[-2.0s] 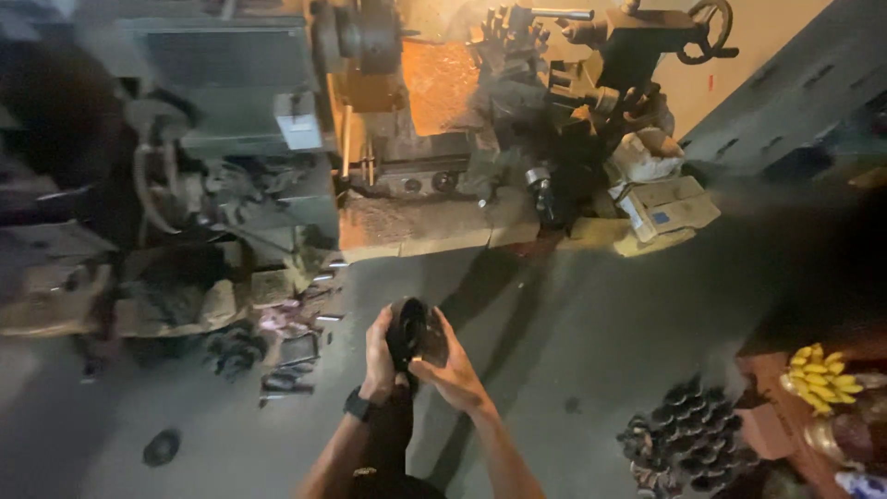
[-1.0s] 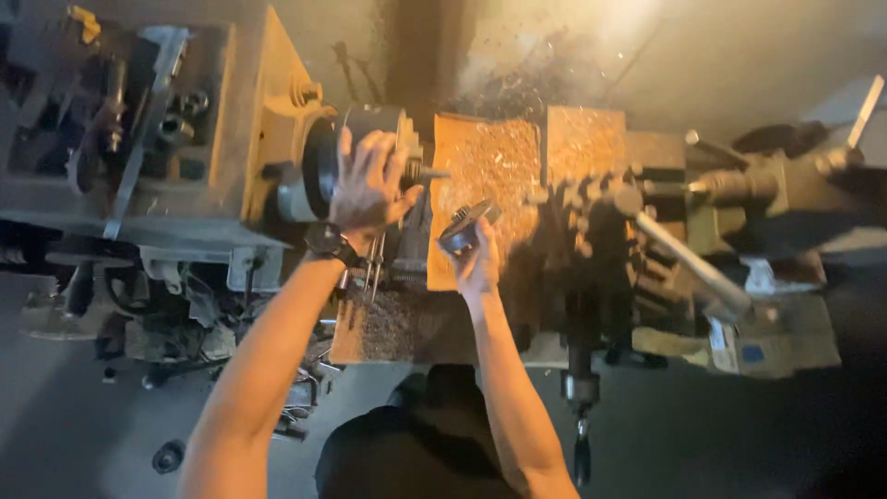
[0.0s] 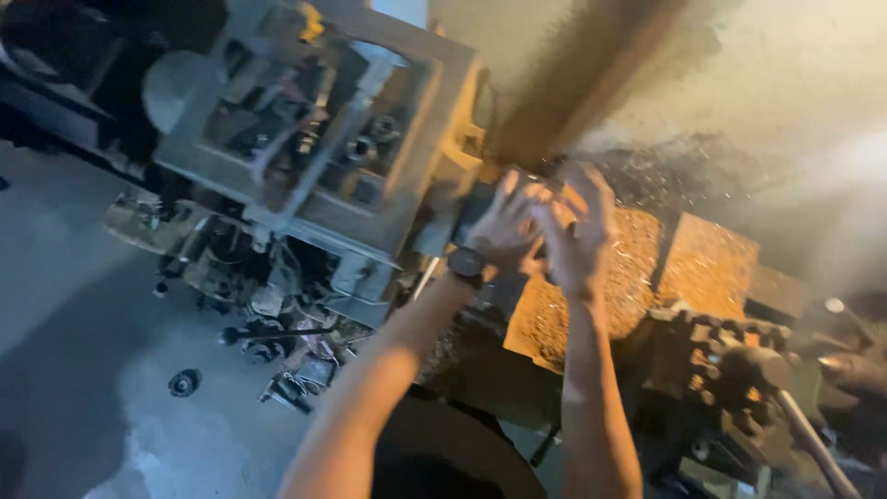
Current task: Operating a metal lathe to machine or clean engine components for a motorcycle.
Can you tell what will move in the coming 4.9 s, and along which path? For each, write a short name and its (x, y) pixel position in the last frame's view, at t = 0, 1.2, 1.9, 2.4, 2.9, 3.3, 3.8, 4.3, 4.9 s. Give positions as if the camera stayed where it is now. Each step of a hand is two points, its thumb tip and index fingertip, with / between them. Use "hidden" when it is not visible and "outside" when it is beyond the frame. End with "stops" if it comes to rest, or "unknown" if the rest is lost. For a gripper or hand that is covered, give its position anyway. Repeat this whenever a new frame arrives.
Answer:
small steel spacer ring: (385, 130) (601, 278) (564, 255) (568, 255) hidden hidden hidden hidden hidden
steel nut: (360, 150) (360, 150) (360, 150) (360, 150) (360, 150) (360, 150) (391, 138) (387, 129) (595, 276)
round lathe chuck: (516, 222) (501, 218) (500, 215) (507, 217) (511, 219) (525, 221) (534, 226) (538, 225) (509, 218)
right hand: (540, 208)/(583, 170) (616, 275)/(620, 259) (563, 266)/(570, 248) (564, 266)/(569, 246) (578, 258)/(586, 239) (409, 152)/(421, 125) (390, 140)/(392, 134) (386, 146)/(388, 118) (599, 275)/(593, 264)

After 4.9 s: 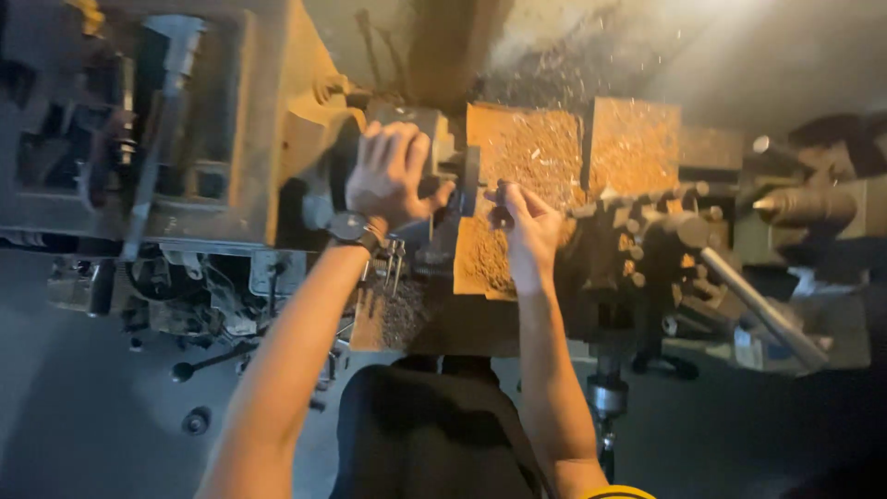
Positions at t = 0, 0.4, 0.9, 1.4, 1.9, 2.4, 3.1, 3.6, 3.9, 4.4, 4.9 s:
steel nut: (499, 195) (499, 212) (483, 181) stops
right hand: (503, 193)/(497, 183) (515, 214)/(496, 207) (492, 185)/(490, 174) (483, 183)/(483, 174) (503, 187)/(503, 173) (490, 190)/(495, 170) (495, 178)/(494, 171) (494, 175)/(498, 160) (496, 176)/(496, 166) stops

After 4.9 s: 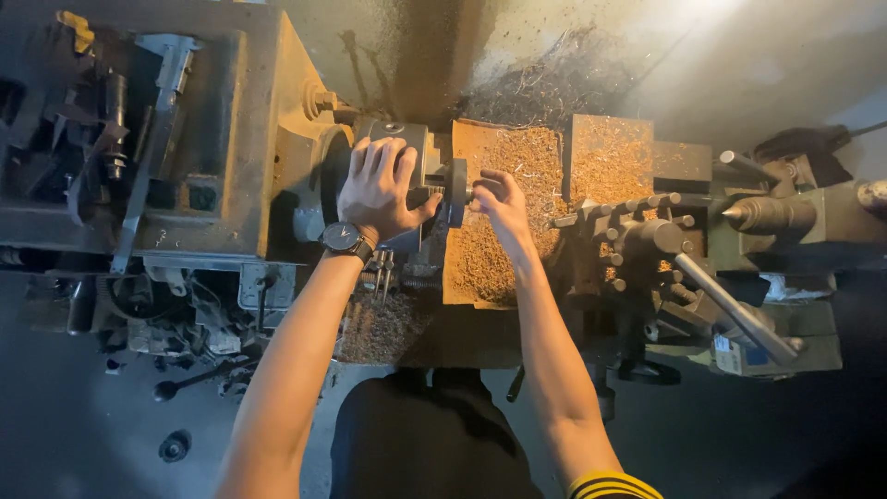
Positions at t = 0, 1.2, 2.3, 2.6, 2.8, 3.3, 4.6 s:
open-end wrench: hidden hidden hidden (454, 328) (490, 271) (462, 217) (471, 265)
left hand: (439, 194)/(410, 148) (440, 196)/(411, 149) (439, 197)/(414, 149) (457, 205)/(431, 154) (482, 238)/(493, 164) (471, 298)/(474, 227) (425, 223)/(411, 206)
right hand: (482, 182)/(481, 180) (475, 184)/(467, 192) (412, 331)/(418, 348) (458, 354)/(453, 350) (488, 280)/(477, 283) (472, 221)/(461, 227) (486, 273)/(465, 284)

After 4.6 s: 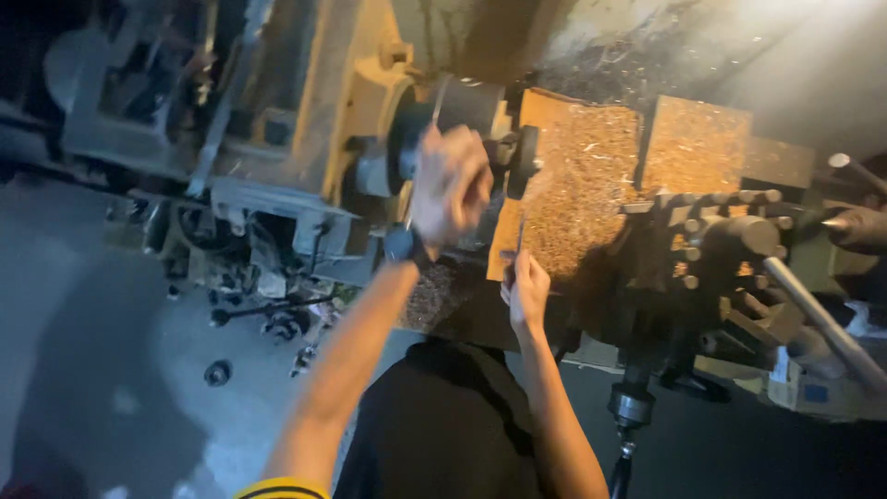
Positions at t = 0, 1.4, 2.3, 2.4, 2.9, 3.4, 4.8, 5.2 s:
open-end wrench: (520, 238) (519, 260) (514, 261) (508, 261) (460, 268) hidden hidden hidden
thick metal cylinder: hidden hidden hidden hidden hidden hidden (694, 447) (611, 162)
left hand: (483, 183)/(471, 162) (376, 250)/(357, 231) (488, 197)/(473, 104) (489, 190)/(479, 92) (522, 162)/(514, 102) (521, 159)/(514, 119) (504, 290)/(504, 282) (521, 208)/(520, 201)
right hand: (535, 249)/(511, 257) (516, 283)/(504, 283) (506, 283)/(497, 282) (500, 286)/(491, 285) (454, 280)/(459, 267) (453, 280)/(461, 265) (679, 437)/(684, 427) (590, 179)/(607, 162)

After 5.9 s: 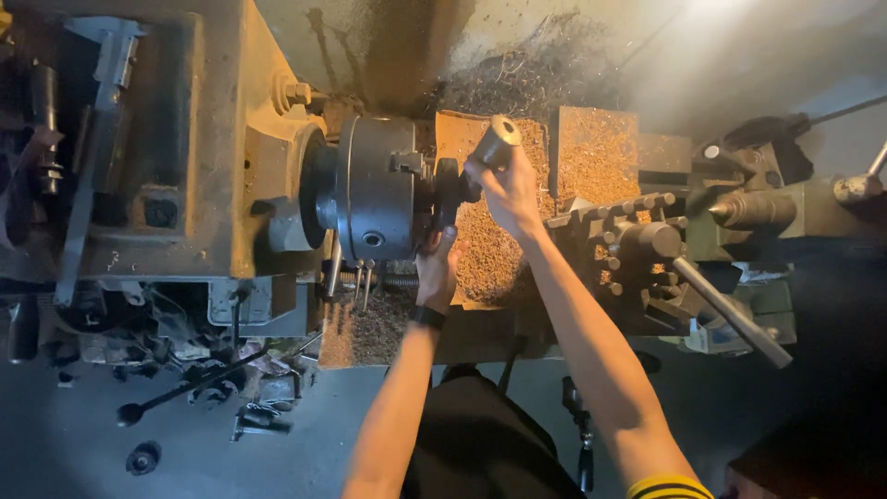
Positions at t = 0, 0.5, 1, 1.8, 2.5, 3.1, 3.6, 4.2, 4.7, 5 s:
thick metal cylinder: (489, 155) (483, 324) (454, 361) (460, 364) (465, 358) (511, 327) (525, 164) (511, 112) (552, 194) (488, 333)
left hand: (452, 232)/(443, 219) (420, 318)/(420, 309) (244, 320)/(234, 329) (270, 323)/(242, 305) (389, 327)/(382, 304) (419, 270)/(417, 249) (452, 216)/(453, 169) (451, 201)/(454, 169) (454, 216)/(454, 173) (410, 307)/(409, 287)
right hand: (483, 166)/(505, 130) (494, 305)/(483, 304) (440, 368)/(446, 349) (444, 369)/(451, 352) (448, 363)/(455, 346) (501, 345)/(508, 305) (524, 154)/(526, 144) (492, 115)/(509, 80) (544, 173)/(553, 150) (481, 315)/(476, 310)

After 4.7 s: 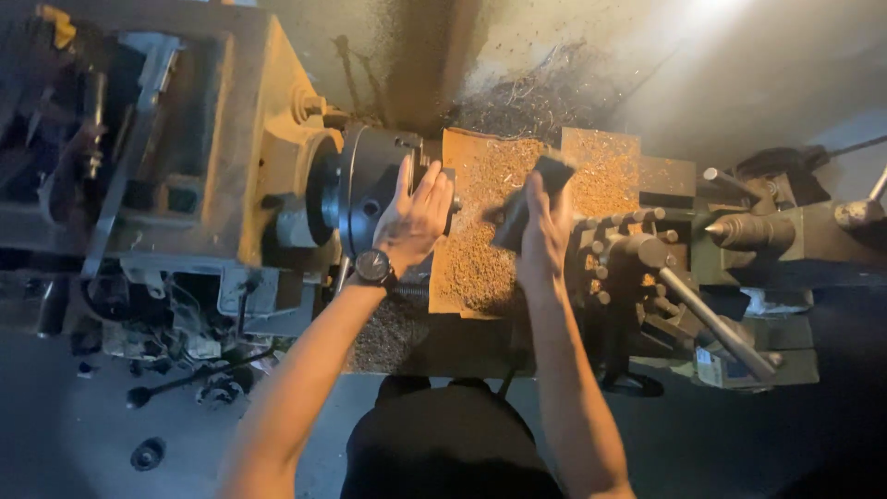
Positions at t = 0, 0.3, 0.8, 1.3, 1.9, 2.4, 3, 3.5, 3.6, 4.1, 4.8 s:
thick metal cylinder: (531, 204) (469, 338) (438, 368) (440, 369) (442, 367) (451, 360) (456, 355) (456, 355) (459, 355) (626, 404) hidden
left hand: (441, 224)/(443, 184) (393, 308)/(392, 287) (247, 305)/(239, 314) (264, 302)/(232, 312) (266, 322)/(238, 302) (404, 337)/(402, 319) (412, 332)/(412, 316) (410, 330)/(410, 313) (417, 329)/(416, 312) (526, 366)/(527, 354) (477, 384)/(473, 372)
right hand: (521, 183)/(533, 163) (462, 319)/(458, 315) (425, 358)/(432, 351) (426, 361)/(432, 349) (428, 356)/(435, 345) (436, 351)/(440, 339) (440, 349)/(445, 338) (441, 349)/(446, 336) (445, 350)/(450, 337) (609, 416)/(623, 399) (639, 373)/(649, 367)

